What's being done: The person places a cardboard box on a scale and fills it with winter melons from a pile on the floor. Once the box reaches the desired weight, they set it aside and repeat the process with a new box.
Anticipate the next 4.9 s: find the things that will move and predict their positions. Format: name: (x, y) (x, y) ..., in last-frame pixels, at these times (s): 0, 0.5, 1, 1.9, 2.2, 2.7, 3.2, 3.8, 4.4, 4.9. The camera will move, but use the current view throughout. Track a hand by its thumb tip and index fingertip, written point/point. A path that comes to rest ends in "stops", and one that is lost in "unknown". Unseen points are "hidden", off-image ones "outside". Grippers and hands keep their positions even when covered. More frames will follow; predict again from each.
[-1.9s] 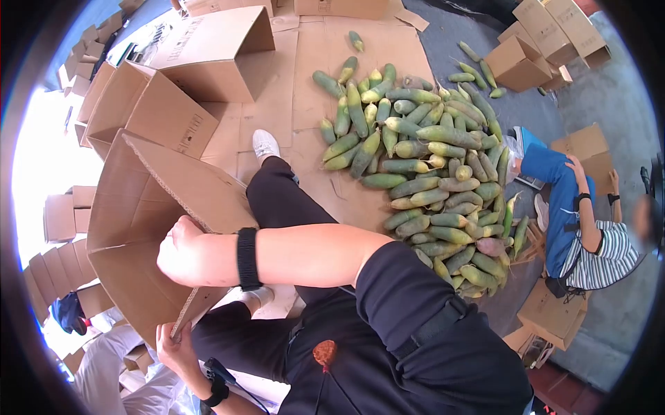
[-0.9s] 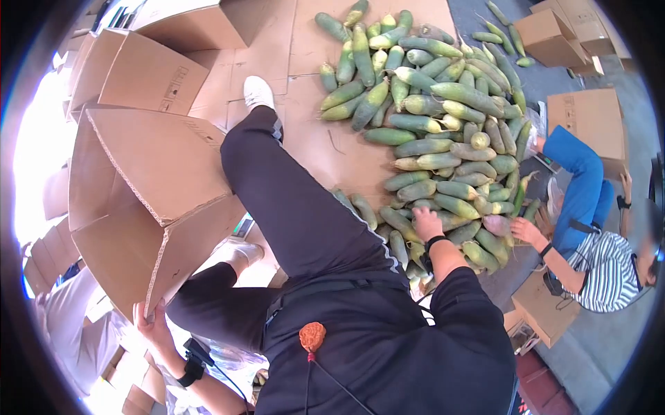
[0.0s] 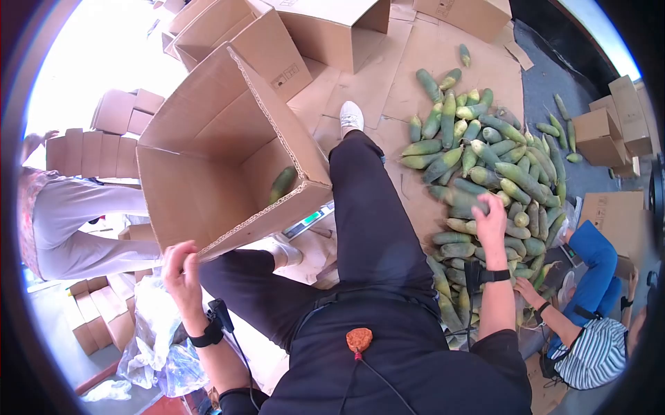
green winter melon: (463, 201) (247, 187) hidden hidden hidden hidden hidden hidden hidden hidden
green winter melon: hidden hidden hidden (441, 304) (442, 302) (467, 207) (176, 135) (290, 191) stops
left hand: (197, 254)/(191, 247) (178, 232)/(161, 219) stops
right hand: (475, 211)/(482, 198) (260, 194)/(254, 185) (432, 184)/(428, 178) (439, 319)/(452, 303) (442, 314)/(453, 303) (460, 220)/(473, 195) (191, 207)/(168, 134) (303, 165)/(291, 154) (446, 271)/(449, 261) (421, 266)/(419, 257)

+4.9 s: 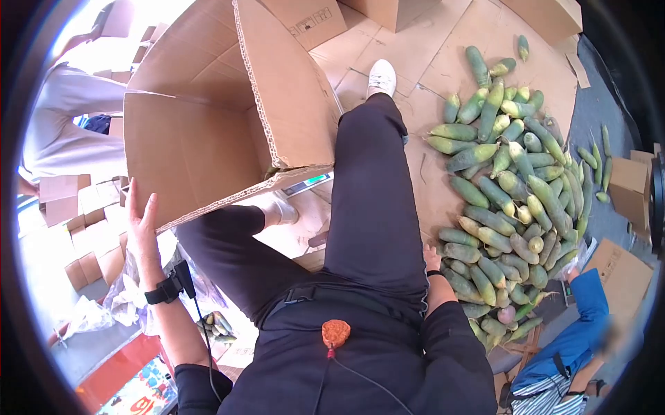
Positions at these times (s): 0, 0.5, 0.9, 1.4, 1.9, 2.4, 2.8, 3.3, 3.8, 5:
green winter melon: (460, 252) (463, 253) (482, 181) (215, 92) hidden hidden hidden hidden hidden (291, 117)
green winter melon: hidden hidden hidden hidden (522, 161) (522, 161) (522, 161) (522, 161) (517, 170) (117, 64)
right hand: (419, 260)/(419, 250) (446, 264)/(448, 253) (493, 208)/(514, 192) (164, 184)/(97, 128) (203, 166)/(191, 162) (463, 205)/(464, 202) (479, 199)/(481, 193) (495, 132)/(497, 131) (500, 165)/(498, 163) unknown

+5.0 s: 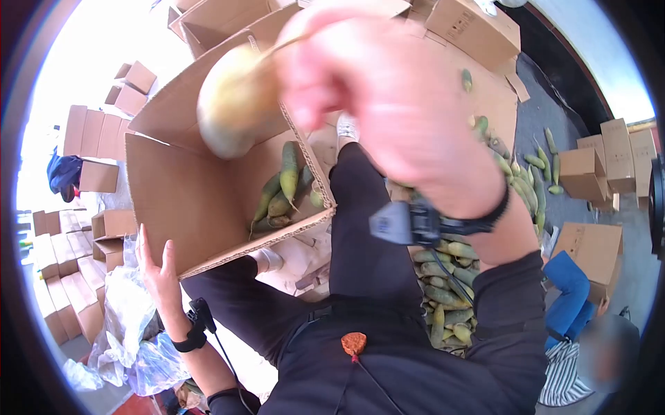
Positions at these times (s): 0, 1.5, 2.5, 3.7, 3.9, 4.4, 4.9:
green winter melon: (239, 102) hidden (289, 215) stops
green winter melon: hidden (435, 188) (436, 83) hidden hidden hidden hidden
left hand: (166, 243)/(144, 224) (177, 230)/(154, 213) (166, 243)/(144, 223) (164, 241)/(145, 223) (163, 246)/(144, 225) (177, 231)/(153, 213) (179, 226)/(152, 213)
right hand: (307, 41)/(283, 76) (423, 183)/(436, 193) (435, 91)/(427, 74) (429, 142)/(427, 139) (438, 176)/(437, 176) (433, 163)/(449, 161) (425, 154)/(431, 161)

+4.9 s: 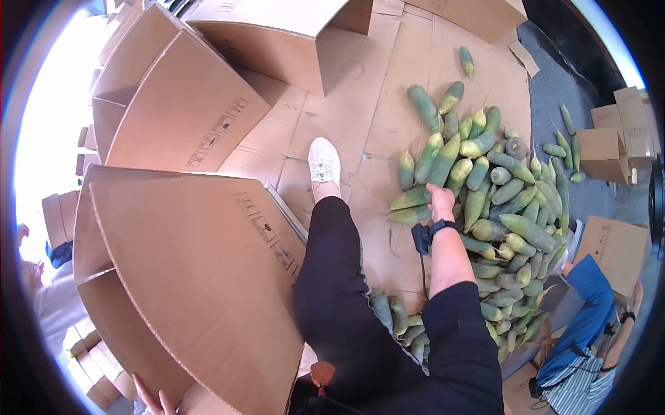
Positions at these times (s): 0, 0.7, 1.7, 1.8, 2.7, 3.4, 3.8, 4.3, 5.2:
long green winter melon: (444, 162) (421, 193) (236, 317) stops
green winter melon: (410, 198) (410, 198) (410, 198) (410, 198) (418, 199) (430, 235) hidden (204, 372) (213, 361)
right hand: (427, 183)/(435, 187) (461, 305)/(444, 261) (247, 323)/(241, 272) (383, 203)/(378, 192) (387, 220)/(384, 216) (481, 214)/(471, 216) unknown

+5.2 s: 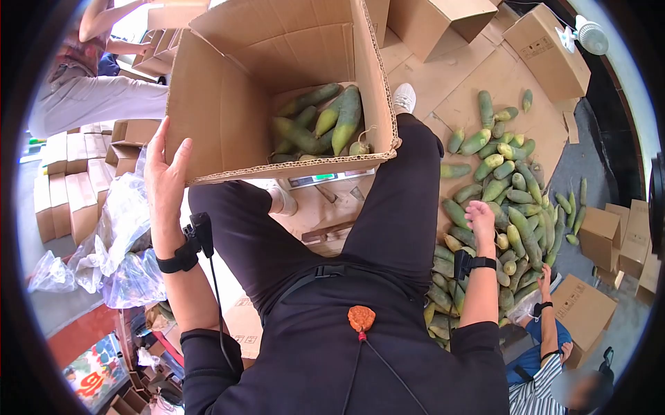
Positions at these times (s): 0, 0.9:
right hand: (472, 208)/(469, 203) (424, 174)/(425, 171)

